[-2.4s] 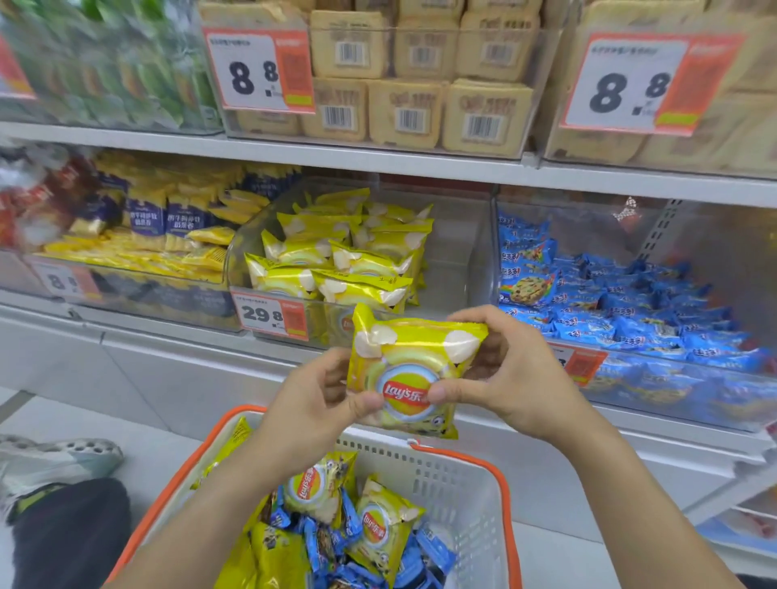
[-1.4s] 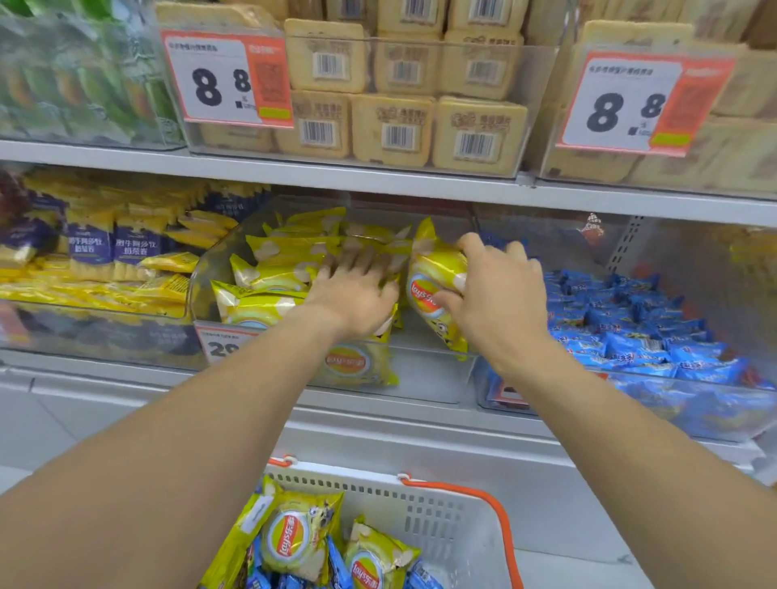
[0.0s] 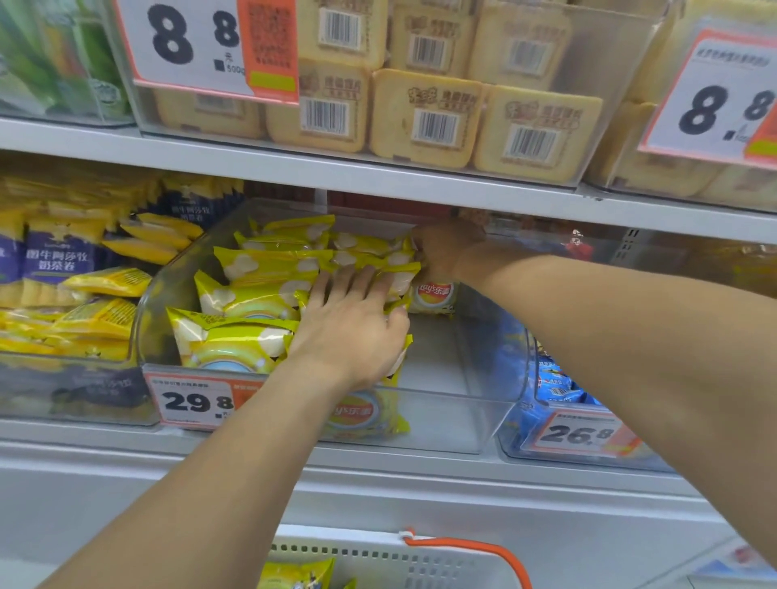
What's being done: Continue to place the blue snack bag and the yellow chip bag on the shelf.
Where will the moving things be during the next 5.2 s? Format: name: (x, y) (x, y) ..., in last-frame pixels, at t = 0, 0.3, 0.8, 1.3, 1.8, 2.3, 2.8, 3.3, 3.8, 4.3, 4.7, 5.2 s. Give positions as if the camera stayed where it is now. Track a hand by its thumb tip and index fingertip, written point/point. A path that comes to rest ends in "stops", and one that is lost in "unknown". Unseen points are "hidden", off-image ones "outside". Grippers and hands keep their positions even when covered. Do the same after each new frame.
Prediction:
yellow Lay's chip bag: (433, 287) (433, 284) (445, 272) stops
yellow Lay's chip bag: outside outside outside outside outside outside (408, 580) (463, 308) (448, 294) (435, 297) (436, 308) (435, 310)
left hand: (400, 302)/(389, 267) (400, 304)/(392, 269) (355, 454)/(373, 453) outside outside outside outside/(385, 578) (489, 373)/(394, 303) (391, 297)/(391, 268) (387, 299)/(375, 265) (389, 299)/(375, 265) (393, 298)/(376, 267)
right hand: (408, 283)/(420, 261) (424, 292)/(425, 237) (460, 384)/(460, 379) outside outside outside outside/(429, 554) (525, 374)/(538, 289) (482, 296)/(490, 268) (434, 294)/(436, 251) (432, 317)/(426, 269) (428, 315)/(428, 267)

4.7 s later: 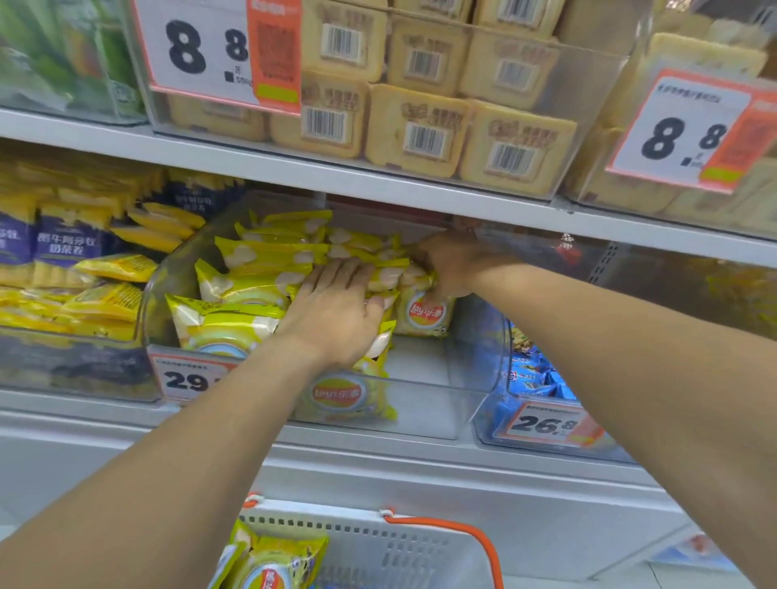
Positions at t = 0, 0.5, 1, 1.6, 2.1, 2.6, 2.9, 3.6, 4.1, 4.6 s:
blue cookie snack bag: hidden hidden hidden hidden outside outside (415, 543) (574, 336) (522, 345) (530, 344)
left hand: (378, 294)/(368, 260) (383, 293)/(369, 263) (372, 354)/(375, 352) outside outside outside (392, 561)/(380, 520) (543, 400)/(500, 323) (531, 402)/(501, 330) (502, 404)/(494, 347)
right hand: (419, 312)/(416, 266) (415, 310)/(417, 265) (420, 404)/(427, 396) outside outside outside/(367, 571) (429, 549)/(428, 507) (574, 343)/(588, 314) (527, 353)/(524, 325) (594, 332)/(594, 316)

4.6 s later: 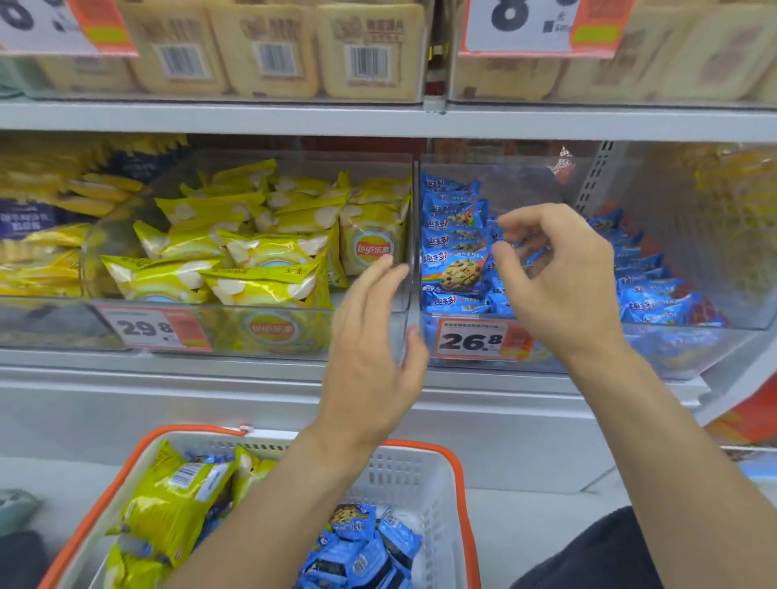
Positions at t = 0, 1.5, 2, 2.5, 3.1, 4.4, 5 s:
blue cookie snack bag: hidden outside (302, 556) (362, 356) (475, 283) (455, 280) (455, 280)
left hand: (410, 322)/(398, 268) outside (317, 570)/(310, 544) (337, 370)/(298, 340) (435, 325)/(414, 262) (406, 331)/(411, 290) outside
right hand: (505, 243)/(503, 225) outside (331, 561)/(311, 494) (376, 361)/(386, 334) (482, 278)/(501, 257) (478, 269)/(474, 241) outside

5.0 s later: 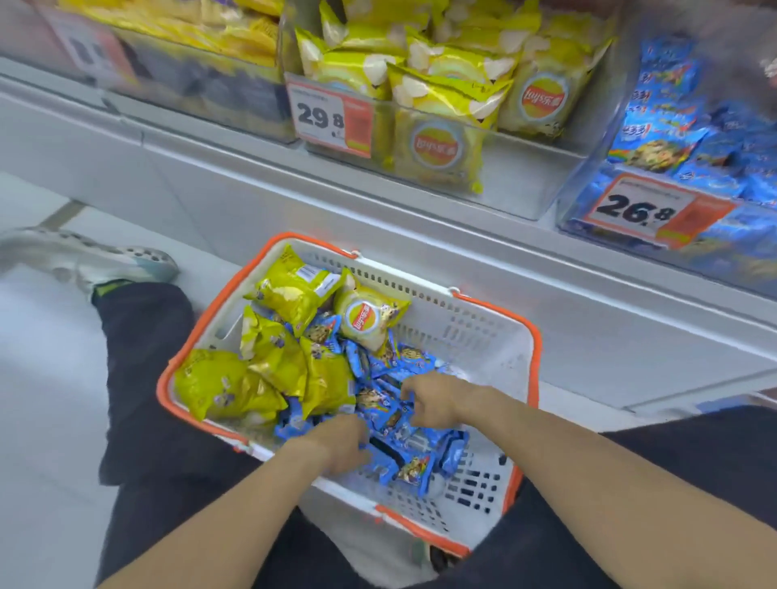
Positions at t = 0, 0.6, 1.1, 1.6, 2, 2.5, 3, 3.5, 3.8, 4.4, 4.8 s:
blue cookie snack bag: (384, 458) (378, 454) (397, 432) (400, 338) (508, 225) (718, 107) (660, 137) stops
left hand: (369, 453)/(358, 451) (376, 469)/(368, 444) (392, 446)/(386, 430) (379, 325)/(384, 332) (492, 217)/(483, 218) (627, 185)/(617, 102) (625, 173)/(611, 104) (561, 168)/(580, 140) (416, 317)/(419, 301) (337, 419)/(347, 392) (352, 398)/(351, 384)
right hand: (411, 417)/(408, 398) (394, 466)/(401, 458) (400, 430)/(406, 423) (408, 332)/(410, 314) (501, 244)/(512, 204) (710, 128)/(754, 100) (658, 148)/(678, 129) (734, 131)/(730, 119) (478, 271)/(467, 257) (418, 478)/(405, 445) (412, 475)/(408, 451)

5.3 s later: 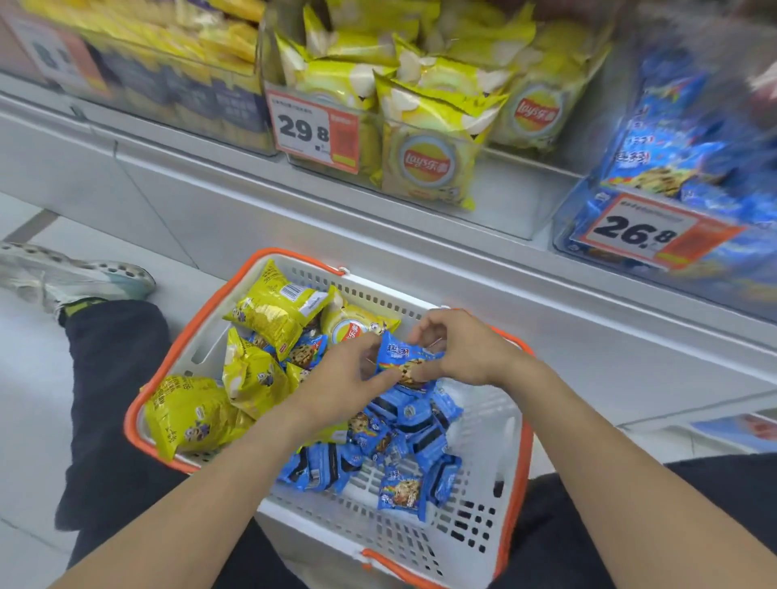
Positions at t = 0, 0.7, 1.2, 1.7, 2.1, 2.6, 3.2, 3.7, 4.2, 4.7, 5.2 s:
blue cookie snack bag: (407, 361) (676, 153) (655, 165) (638, 176) (630, 180) (654, 183) stops
blue cookie snack bag: hidden hidden hidden hidden hidden hidden (369, 427) (368, 420) (397, 394) (479, 302) (731, 143)
left hand: (398, 373)/(400, 352) (612, 192)/(612, 115) (616, 197)/(619, 108) (616, 199)/(624, 107) (609, 200)/(617, 115) (442, 309)/(455, 303) (340, 438)/(344, 409) (347, 430)/(345, 413) (394, 397)/(391, 363) (453, 313)/(460, 310) (683, 190)/(687, 163)
right hand: (412, 379)/(412, 347) (696, 176)/(721, 136) (687, 179)/(688, 148) (663, 186)/(644, 179) (669, 177)/(653, 172) (500, 276)/(486, 264) (383, 446)/(394, 424) (377, 424)/(384, 418) (408, 394)/(403, 376) (488, 327)/(490, 281) (734, 180)/(743, 137)

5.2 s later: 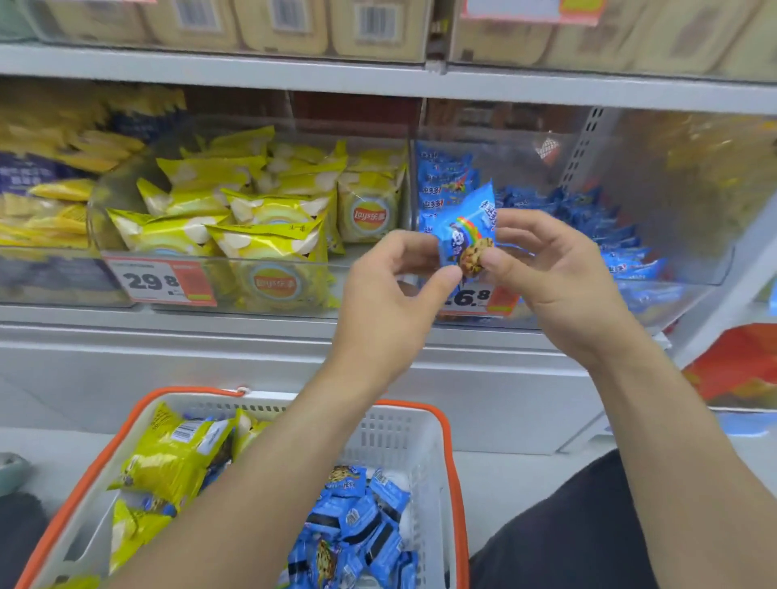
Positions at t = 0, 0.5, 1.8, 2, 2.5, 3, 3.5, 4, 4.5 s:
blue cookie snack bag: (467, 233) (529, 177) (493, 178) stops
blue cookie snack bag: hidden hidden hidden hidden hidden (329, 521) (323, 518) (310, 474) (362, 447)
left hand: (456, 269)/(448, 251) (470, 238)/(438, 215) (465, 241)/(437, 233) (460, 235)/(441, 212) (310, 532)/(310, 511) outside/(277, 585) (301, 572)/(291, 540) (292, 494)/(301, 458) (351, 511)/(313, 405)
right hand: (485, 255)/(484, 222) (539, 190)/(551, 166) (533, 185)/(519, 157) (531, 213)/(519, 204) (348, 489)/(341, 464) (377, 549)/(339, 506) (334, 523)/(336, 512) (295, 435)/(309, 439) (369, 443)/(342, 395)

